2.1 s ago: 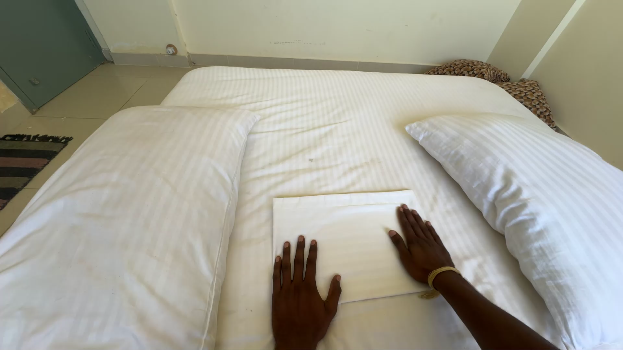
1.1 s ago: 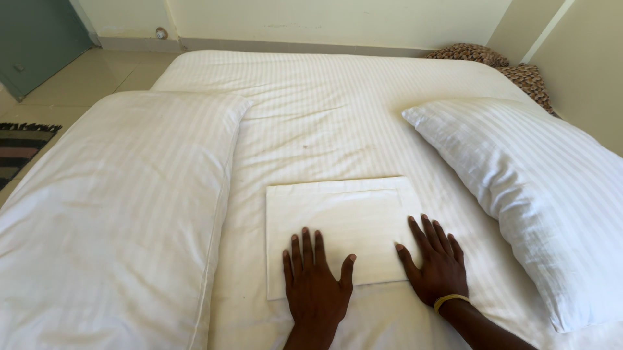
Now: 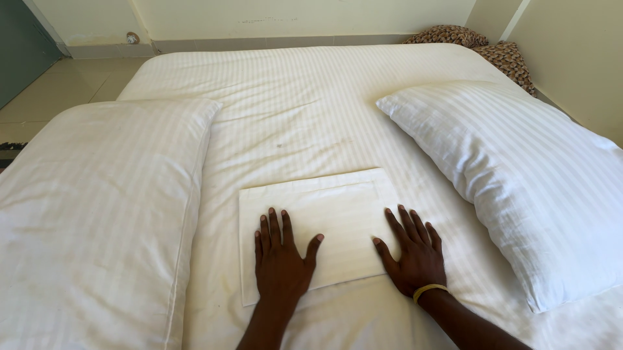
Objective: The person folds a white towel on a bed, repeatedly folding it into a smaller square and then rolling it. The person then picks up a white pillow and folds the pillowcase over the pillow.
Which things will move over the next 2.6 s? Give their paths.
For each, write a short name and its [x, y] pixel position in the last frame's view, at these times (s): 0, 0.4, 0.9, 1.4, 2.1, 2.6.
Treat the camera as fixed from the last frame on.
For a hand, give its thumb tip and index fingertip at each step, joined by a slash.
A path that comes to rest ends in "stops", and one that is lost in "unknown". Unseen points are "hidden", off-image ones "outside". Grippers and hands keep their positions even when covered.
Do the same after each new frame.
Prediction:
left hand: [319, 235]/[280, 210] [272, 212]/[226, 198] [290, 213]/[255, 193] [342, 242]/[313, 210] [376, 328]/[335, 276] [385, 319]/[339, 281]
right hand: [377, 240]/[390, 208] [377, 240]/[390, 208] [378, 240]/[391, 208] [415, 230]/[434, 214] [416, 244]/[422, 252] [422, 238]/[420, 240]

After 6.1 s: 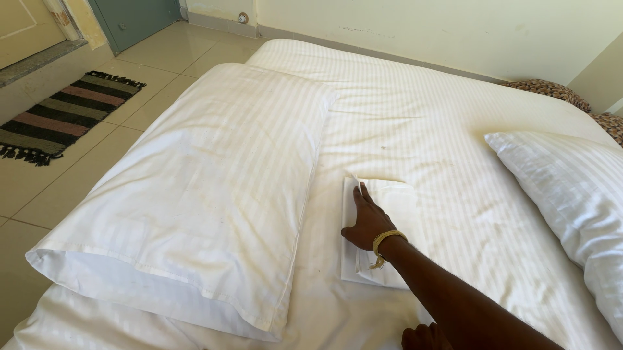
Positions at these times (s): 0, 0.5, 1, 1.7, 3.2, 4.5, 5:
folded white towel: [387, 224] [389, 231] [389, 231] [389, 231] [429, 243] [428, 251] [434, 256]
right hand: [350, 234]/[358, 187] [336, 225]/[346, 186] [399, 225]/[385, 214] [441, 330]/[434, 310] [452, 287]/[477, 276] [462, 294]/[464, 273] [481, 289]/[485, 268]

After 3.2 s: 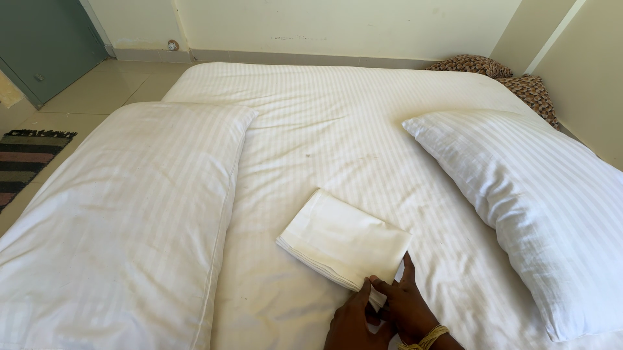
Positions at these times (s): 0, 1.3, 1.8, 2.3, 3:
folded white towel: [344, 239] [345, 247] [352, 250] [351, 257] [357, 253]
left hand: [391, 319]/[358, 280] [297, 270]/[292, 263] [315, 272]/[294, 261] [312, 299]/[288, 262] [354, 240]/[329, 213]
right hand: [373, 275]/[400, 258] [380, 280]/[386, 258] [399, 270]/[404, 248] [401, 270]/[403, 242] [385, 265]/[403, 252]

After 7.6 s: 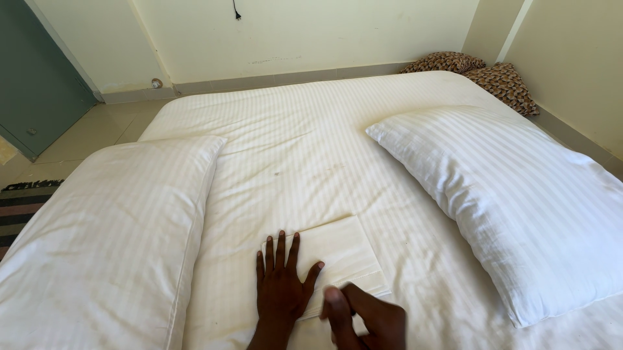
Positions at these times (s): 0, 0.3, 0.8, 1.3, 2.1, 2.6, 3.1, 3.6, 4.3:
left hand: [320, 263]/[294, 230] [318, 263]/[294, 230] [315, 261]/[295, 232] [322, 264]/[295, 234] [321, 269]/[291, 236] [306, 319]/[285, 280] [304, 333]/[296, 295] [290, 315]/[288, 292] [285, 287]/[281, 274]
right hand: [310, 317]/[309, 326] [314, 282]/[325, 265] [305, 253]/[317, 229] [316, 280]/[330, 245] [363, 262]/[368, 235] [390, 298]/[391, 269] [396, 299]/[377, 263] [384, 276]/[380, 262] [390, 236]/[394, 234]

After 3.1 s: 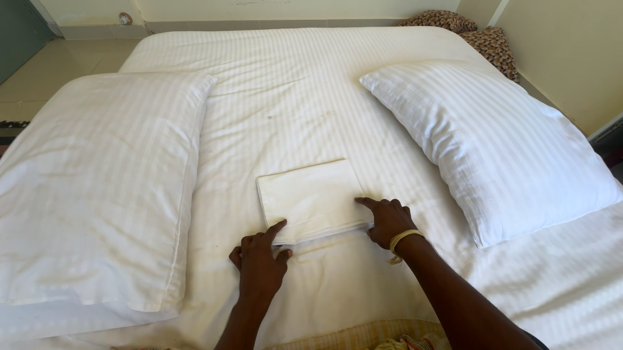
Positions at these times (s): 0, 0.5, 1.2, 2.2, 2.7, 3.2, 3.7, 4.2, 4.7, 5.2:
folded white towel: [311, 201] [313, 196] [326, 192] [313, 179] [321, 184] [334, 231] [348, 291] [353, 302] stops
left hand: [289, 255]/[282, 223] [277, 237]/[276, 216] [275, 204]/[272, 195] [302, 229]/[278, 202] [296, 218]/[286, 198] [311, 275]/[298, 246] outside/[306, 310] [343, 302]/[341, 261] [338, 295]/[305, 258] [350, 300]/[315, 268]
right hand: [373, 230]/[358, 200] [364, 209]/[361, 198] [375, 166]/[378, 167] [326, 228]/[337, 194] [354, 218]/[341, 199] [379, 261]/[362, 245] [389, 337]/[380, 322] [353, 308]/[348, 283] [342, 299]/[351, 254] [358, 295]/[370, 255]

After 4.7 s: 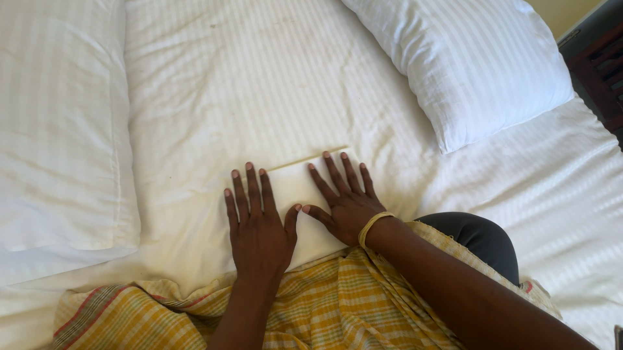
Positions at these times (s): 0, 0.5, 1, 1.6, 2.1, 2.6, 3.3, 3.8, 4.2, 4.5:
folded white towel: [297, 206] [297, 206] [297, 206] [297, 206] [297, 206] [297, 206] [301, 199] [289, 155] [270, 39] [271, 98]
left hand: [297, 203]/[259, 169] [310, 207]/[272, 179] [319, 203]/[284, 176] [322, 211]/[299, 176] [302, 213]/[295, 175] [253, 202]/[218, 195] [255, 203]/[228, 203] [244, 171]/[222, 163] [215, 113]/[222, 91] [223, 158]/[233, 142]
right hand: [303, 207]/[311, 164] [319, 202]/[330, 163] [324, 196]/[331, 158] [318, 203]/[319, 169] [322, 221]/[310, 179] [347, 163]/[363, 157] [347, 149]/[357, 164] [335, 99]/[337, 122] [360, 53]/[355, 53] [339, 135]/[327, 118]

